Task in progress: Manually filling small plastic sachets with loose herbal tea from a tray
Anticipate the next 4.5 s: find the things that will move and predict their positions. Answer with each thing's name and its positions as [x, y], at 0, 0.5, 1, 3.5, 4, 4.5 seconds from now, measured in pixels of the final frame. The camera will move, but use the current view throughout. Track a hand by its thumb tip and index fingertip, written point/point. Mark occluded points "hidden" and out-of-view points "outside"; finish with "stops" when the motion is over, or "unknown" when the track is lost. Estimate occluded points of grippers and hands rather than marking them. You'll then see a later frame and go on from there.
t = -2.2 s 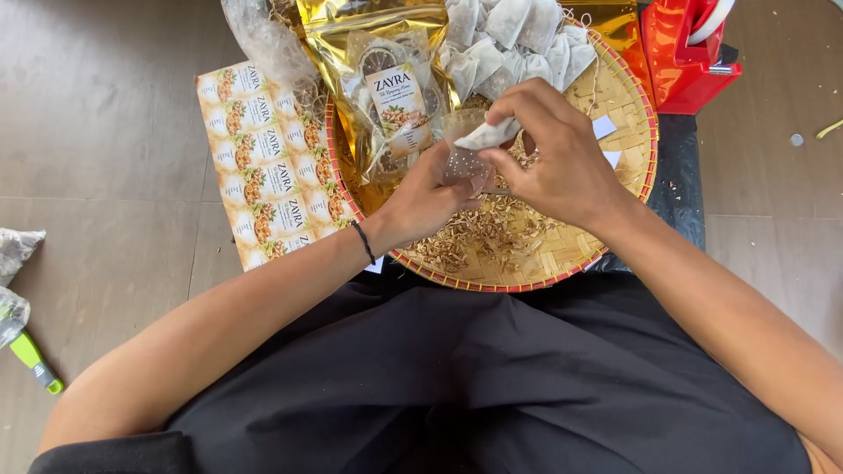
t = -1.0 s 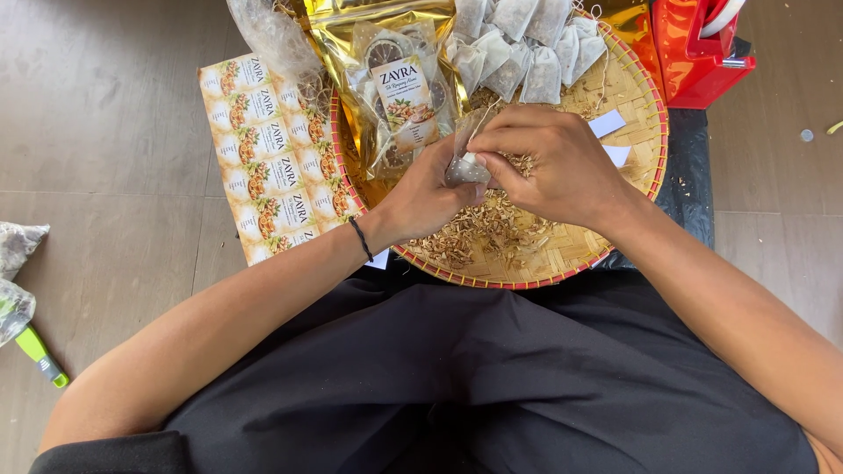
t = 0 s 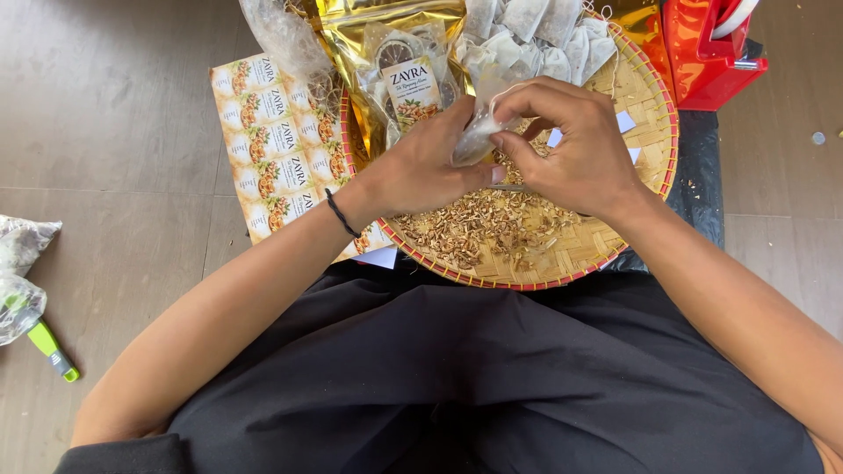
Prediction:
white tea bag with string: [476, 140] [467, 179] [470, 182] [472, 173] stops
small clear plastic sachet: [476, 136] [461, 161] [466, 164] stops
right hand: [497, 138]/[498, 129] [483, 160]/[472, 157] [481, 164]/[474, 160] [484, 155]/[477, 152] stops

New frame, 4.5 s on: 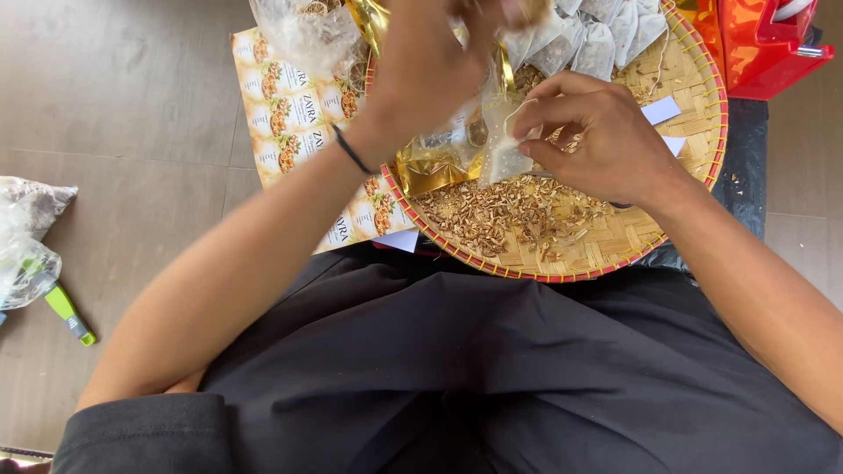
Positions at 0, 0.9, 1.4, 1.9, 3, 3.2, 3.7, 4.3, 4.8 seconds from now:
white tea bag with string: [507, 161] [516, 167] [514, 165] [515, 177] [508, 177] stops
small clear plastic sachet: [503, 145] [517, 157] [514, 160] [515, 173] [508, 172] stops
dried citrus slice: hidden [514, 119] [521, 131] [516, 137] [510, 139] [511, 143] [501, 144] [504, 147] [506, 152]
right hand: [524, 144]/[511, 135] [530, 150]/[525, 153] [526, 149]/[526, 154] [527, 162]/[523, 152] [519, 167]/[523, 170] [521, 164]/[529, 171] [520, 167]/[508, 148] [521, 169]/[524, 167] [523, 170]/[524, 170]

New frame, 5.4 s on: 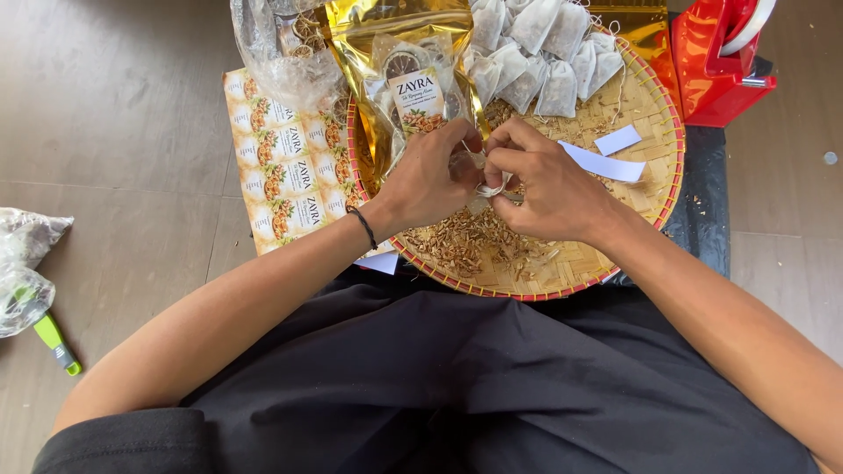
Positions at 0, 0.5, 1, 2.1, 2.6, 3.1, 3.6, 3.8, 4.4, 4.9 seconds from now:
white tea bag with string: [483, 195] [483, 193] [494, 159] [495, 163] [495, 168] [491, 175] [492, 176] [486, 179] [490, 173] [500, 179]
small clear plastic sachet: [481, 191] [479, 187] [491, 153] [494, 156] [493, 160] [490, 167] [491, 170] [485, 174] [490, 169] [500, 178]
left hand: [469, 172]/[481, 148] [468, 169]/[477, 153] [499, 152]/[481, 135] [494, 136]/[494, 136] [493, 136]/[492, 133] [491, 140]/[506, 114] [499, 149]/[514, 124] [491, 143]/[507, 126] [489, 139]/[503, 127] [482, 143]/[503, 130]
right hand: [497, 194]/[502, 192] [492, 196]/[494, 193] [502, 158]/[513, 148] [514, 136]/[532, 78] [514, 130]/[503, 114] [513, 137]/[502, 125] [506, 147]/[499, 133] [506, 147]/[502, 143] [506, 151]/[500, 130] [520, 148]/[513, 134]

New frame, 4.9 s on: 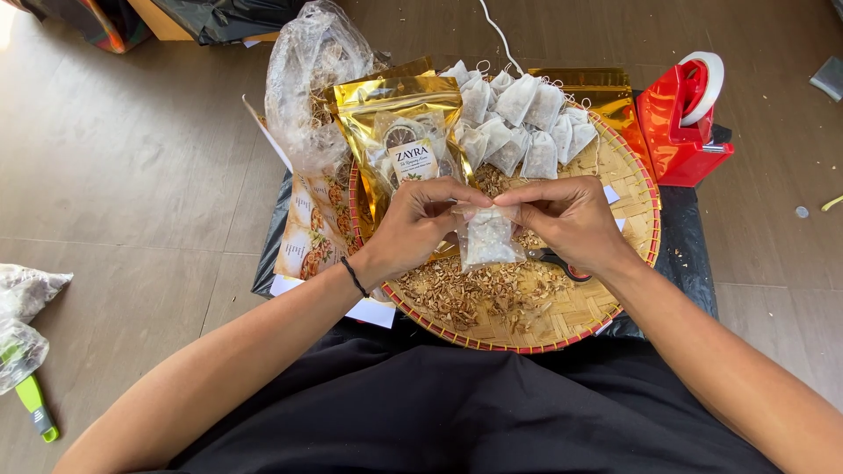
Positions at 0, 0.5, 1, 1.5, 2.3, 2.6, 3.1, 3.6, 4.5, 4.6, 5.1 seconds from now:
white tea bag with string: [489, 238] [489, 238] [494, 239] [494, 241] [491, 233] [504, 228] [508, 229] [505, 230] [500, 226] stops
small clear plastic sachet: [489, 237] [489, 237] [494, 238] [494, 240] [491, 231] [504, 226] [509, 228] [505, 229] [500, 225] stops
strip of clear tape: hidden hidden hidden hidden hidden hidden [700, 125] [720, 131] [709, 155] [708, 154] [741, 127]
left hand: [471, 206]/[489, 195] [457, 216]/[492, 212] [461, 220]/[498, 216] [480, 217]/[505, 195] [478, 218]/[495, 221] [492, 218]/[509, 218] [500, 217]/[515, 220] [497, 219]/[511, 221] [492, 213]/[505, 215] [491, 211]/[505, 214] [483, 215]/[494, 207]
right hand: [506, 210]/[499, 198] [517, 213]/[506, 206] [507, 216]/[504, 194] [503, 221]/[503, 212] [707, 110]/[699, 107] [723, 113]/[716, 128] [700, 115]/[703, 135] [727, 121]/[730, 140] [710, 156]/[702, 168] [708, 157]/[701, 170] [747, 118]/[739, 140]

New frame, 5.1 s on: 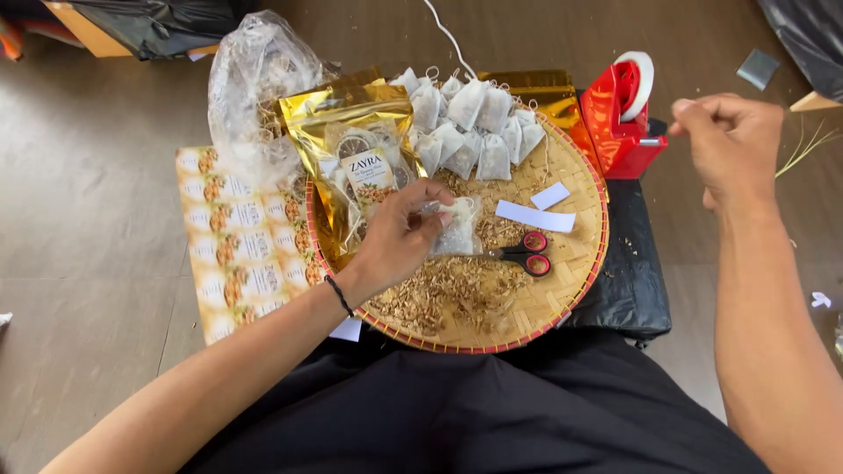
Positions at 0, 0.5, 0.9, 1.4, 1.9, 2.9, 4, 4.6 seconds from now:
white tea bag with string: [456, 229] [437, 244] [430, 258] [440, 260] [447, 263] stops
small clear plastic sachet: [456, 228] [437, 243] [430, 256] [440, 257] [447, 259] stops
strip of clear tape: [672, 121] [442, 225] [436, 233] [444, 240] [449, 238] stops
left hand: [441, 219]/[451, 211] [426, 228]/[443, 221] [424, 235]/[446, 231] [440, 244]/[451, 238] [447, 246]/[449, 255] [435, 257]/[433, 260] [428, 262]/[428, 267] [425, 262]/[429, 270]
right hand: [676, 113]/[671, 134] [443, 261]/[457, 263] [446, 261]/[454, 271] [455, 258]/[465, 271] [461, 249]/[465, 265] [471, 252]/[471, 260] [474, 258]/[473, 255] [473, 261]/[471, 259]

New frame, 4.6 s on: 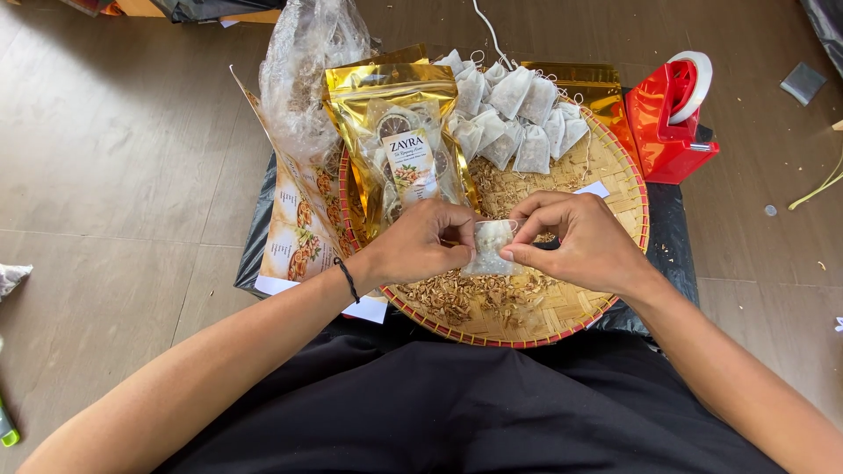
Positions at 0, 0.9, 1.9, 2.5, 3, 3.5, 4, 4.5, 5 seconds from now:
white tea bag with string: [490, 248] [490, 243] [490, 244] [490, 237] [490, 236] [482, 219] [487, 223] [460, 272] [453, 266]
small clear plastic sachet: [490, 248] [490, 242] [490, 243] [490, 236] [490, 235] [482, 219] [487, 223] [460, 272] [453, 266]
strip of clear tape: [494, 229] [493, 223] [495, 222] [494, 216] [493, 214] [479, 197] hidden hidden hidden
left hand: [464, 251]/[468, 259] [470, 245]/[464, 252] [468, 234]/[466, 215] [461, 229]/[472, 201] [473, 230]/[471, 209] [462, 216]/[463, 201] [478, 230]/[478, 222] [438, 190]/[439, 191] [437, 197]/[438, 196]
right hand: [515, 254]/[513, 252] [510, 248]/[519, 244] [505, 242]/[499, 227] [515, 234]/[500, 217] [516, 237]/[502, 210] [515, 228]/[521, 187] [486, 258]/[489, 215] [494, 248]/[464, 220] [538, 192]/[528, 174]

